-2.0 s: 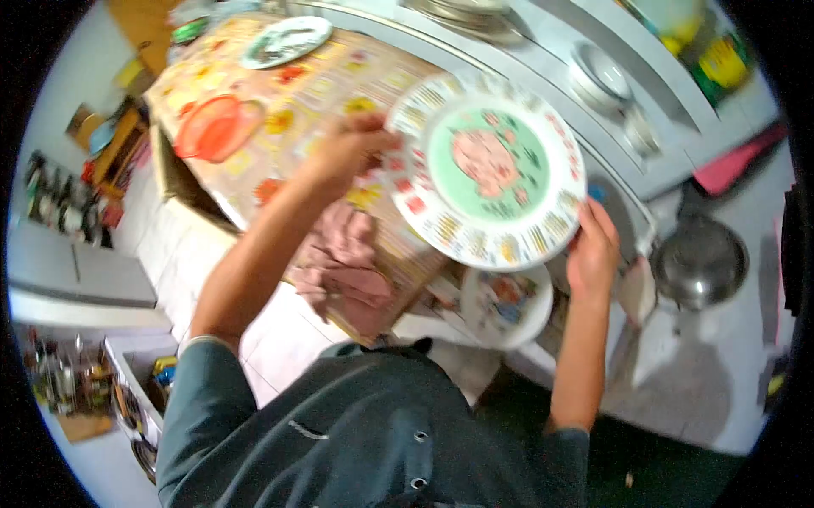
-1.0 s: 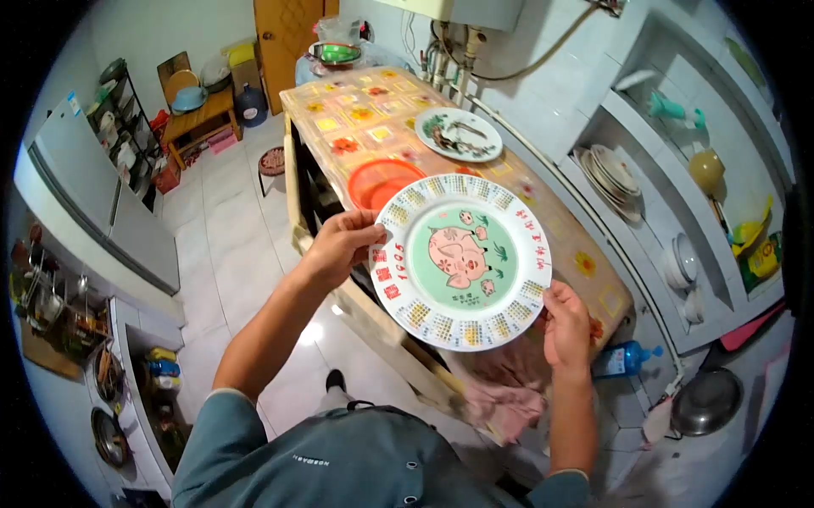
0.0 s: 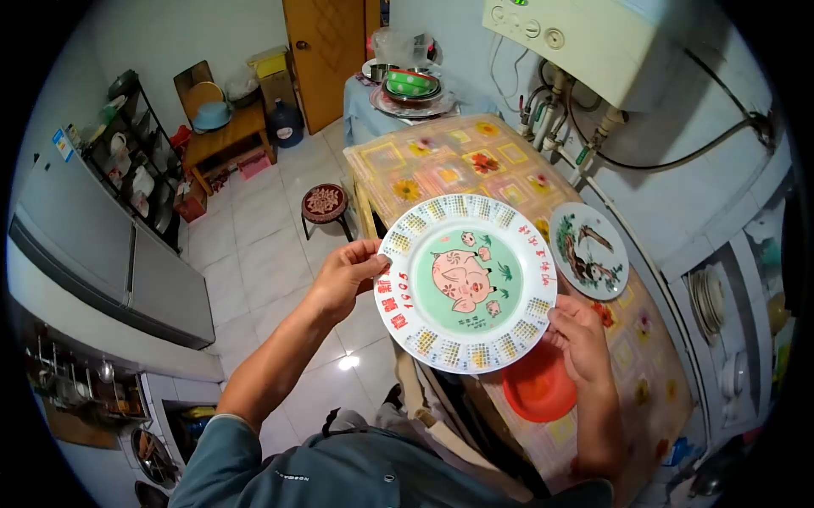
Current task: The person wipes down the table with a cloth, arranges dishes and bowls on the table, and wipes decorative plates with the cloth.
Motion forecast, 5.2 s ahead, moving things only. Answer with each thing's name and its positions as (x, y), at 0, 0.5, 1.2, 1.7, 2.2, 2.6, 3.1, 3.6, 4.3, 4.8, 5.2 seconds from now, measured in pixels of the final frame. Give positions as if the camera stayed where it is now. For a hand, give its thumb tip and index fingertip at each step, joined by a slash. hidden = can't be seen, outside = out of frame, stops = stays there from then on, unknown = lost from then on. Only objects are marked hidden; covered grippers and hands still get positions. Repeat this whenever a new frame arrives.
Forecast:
calendar plate with pink pig: (466, 283) (419, 204) (397, 158) (400, 156) (407, 159) stops
left hand: (386, 259)/(392, 251) (364, 180)/(371, 179) (360, 137)/(367, 137) (368, 133)/(374, 133) (376, 136)/(379, 136) (378, 142)/(381, 141) (376, 144)/(380, 143) (377, 140)/(382, 143) (374, 142)/(382, 140) (374, 146)/(382, 144) (373, 146)/(375, 145)
right hand: (551, 311)/(543, 302) (485, 221)/(480, 223) (438, 174)/(437, 178) (440, 175)/(439, 180) (446, 178)/(446, 182) (445, 180)/(445, 184) (438, 184)/(442, 186) (433, 183)/(437, 189) (434, 188)/(436, 191) (430, 192)/(434, 192) (429, 197)/(441, 198)

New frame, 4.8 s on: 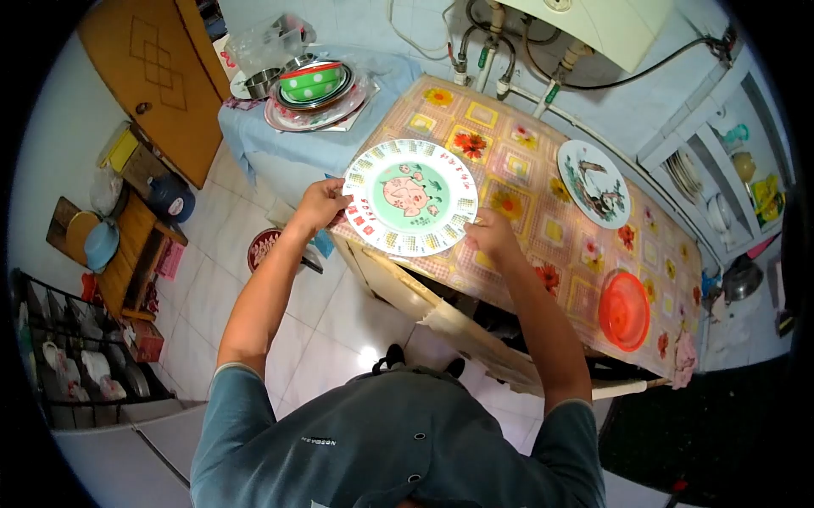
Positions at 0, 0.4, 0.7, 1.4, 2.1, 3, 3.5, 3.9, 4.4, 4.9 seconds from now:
left hand: (351, 199)/(354, 188) (351, 199)/(347, 194) (353, 199)/(350, 189) (355, 198)/(356, 192) (506, 357)/(510, 351) (668, 418)/(669, 417) (711, 361)/(704, 358) (669, 332)/(664, 336) (665, 344)/(660, 341) (671, 346)/(667, 342)
right hand: (465, 225)/(462, 218) (466, 230)/(471, 219) (467, 231)/(469, 219) (467, 231)/(466, 221) (542, 389)/(535, 373) (649, 421)/(645, 417) (681, 371)/(678, 370) (677, 335)/(675, 333) (673, 331)/(670, 331) (685, 345)/(683, 342)

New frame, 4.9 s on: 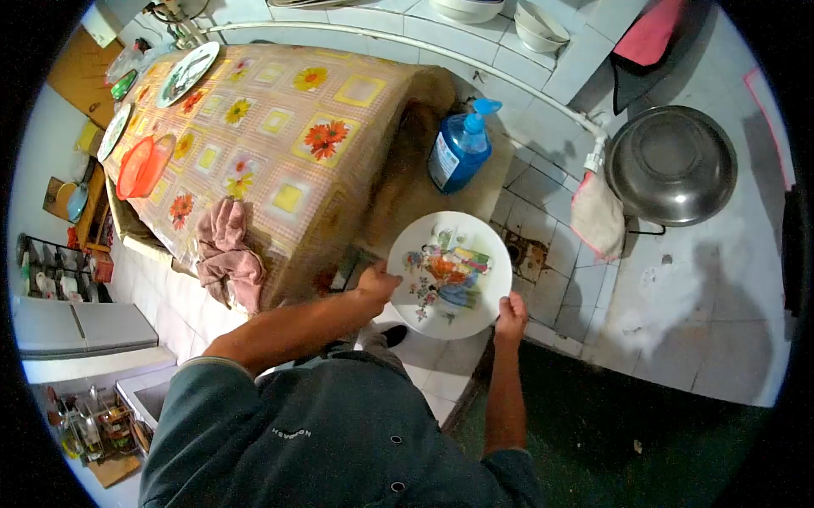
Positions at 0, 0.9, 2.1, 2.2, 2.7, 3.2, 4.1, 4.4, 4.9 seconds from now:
white plate with painted figures: (449, 274) (325, 100) (320, 93) stops
pink cloth: (229, 255) (229, 255) (229, 255) (229, 255) (229, 255) (229, 255) (241, 254) (220, 233) (202, 234)
left hand: (400, 278)/(400, 269) (254, 103)/(263, 95) (259, 93)/(268, 87) (260, 94)/(269, 89) (262, 93)/(271, 88) (210, 104)/(215, 104) (218, 251)/(217, 245) (187, 230)/(195, 238) (195, 246)/(183, 226)
right hand: (501, 299)/(502, 292) (404, 118)/(408, 113) (374, 104)/(378, 106) (373, 105)/(378, 106) (372, 105)/(376, 101) (393, 185)/(388, 189) (385, 317)/(385, 312) (328, 325)/(334, 313) (253, 286)/(255, 271)

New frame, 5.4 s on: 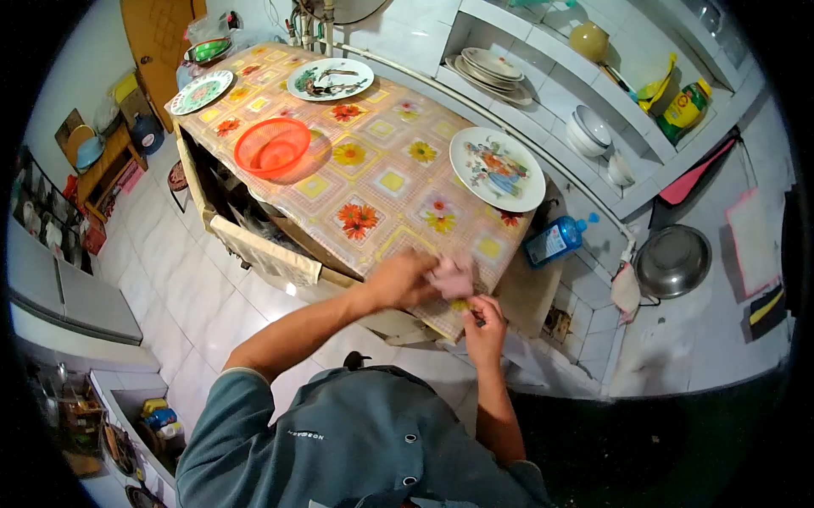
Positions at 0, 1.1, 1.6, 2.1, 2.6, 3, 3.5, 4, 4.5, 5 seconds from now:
pink cloth: (450, 276) (495, 292) (408, 250) (426, 303) (486, 321) (472, 312) (462, 285) (455, 286) stops
left hand: (434, 293)/(432, 270) (453, 317)/(454, 297) (358, 300)/(363, 288) (366, 266)/(372, 245) (369, 268)/(376, 246) (371, 269)/(376, 246) (366, 271)/(372, 244) (366, 268)/(366, 244) (366, 268)/(368, 245) (366, 271)/(373, 245)
right hand: (466, 313)/(471, 300) (494, 306)/(512, 275) (398, 273)/(408, 258) (432, 323)/(438, 315) (494, 336)/(503, 333) (478, 326)/(485, 320) (465, 301)/(472, 293) (455, 304)/(461, 296) stops

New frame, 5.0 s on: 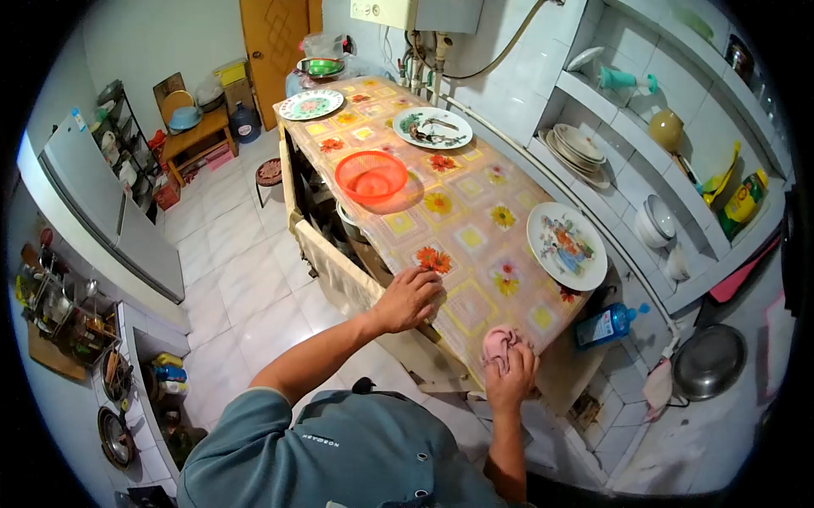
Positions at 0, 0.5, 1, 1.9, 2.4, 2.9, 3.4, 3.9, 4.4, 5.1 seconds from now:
pink cloth: (500, 345) (501, 349) (478, 320) (507, 291) (496, 300) stops
left hand: (429, 308)/(441, 287) (429, 309)/(441, 287) (406, 314)/(420, 295) (286, 304)/(290, 302) (288, 319)/(293, 317) (256, 289)/(262, 287) (202, 249)/(206, 248) (209, 187)/(211, 187) (242, 137)/(245, 138) (276, 82)/(281, 86)
right hand: (496, 362)/(506, 354) (498, 367)/(506, 361) (469, 333)/(478, 325) (493, 295)/(503, 291) (485, 299)/(499, 291) (420, 271)/(421, 263) (264, 189)/(266, 186) (265, 125)/(268, 124) (287, 97)/(288, 96) (306, 63)/(307, 70)

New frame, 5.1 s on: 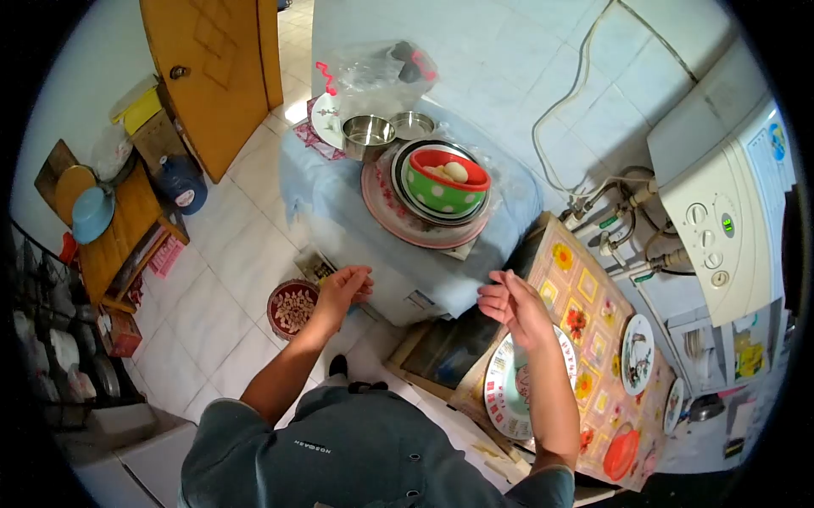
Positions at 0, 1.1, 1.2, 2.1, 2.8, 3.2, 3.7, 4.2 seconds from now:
stack of bowls with red colander of ginger: (443, 182) (443, 174) (443, 173) (468, 177) (590, 362) (570, 393) (566, 394) (565, 388)
left hand: (361, 274)/(371, 275) (408, 152)/(405, 159) (410, 154)/(407, 159) (421, 152)/(415, 146) (552, 322)/(550, 307) (541, 358)/(536, 344) (537, 364)/(529, 347) (532, 366)/(526, 343)
right hand: (510, 272)/(491, 276) (497, 171)/(475, 181) (497, 169)/(476, 180) (536, 188)/(515, 186) (645, 382)/(626, 362) (615, 411)/(598, 393) (611, 411)/(596, 394) (612, 415)/(592, 395)

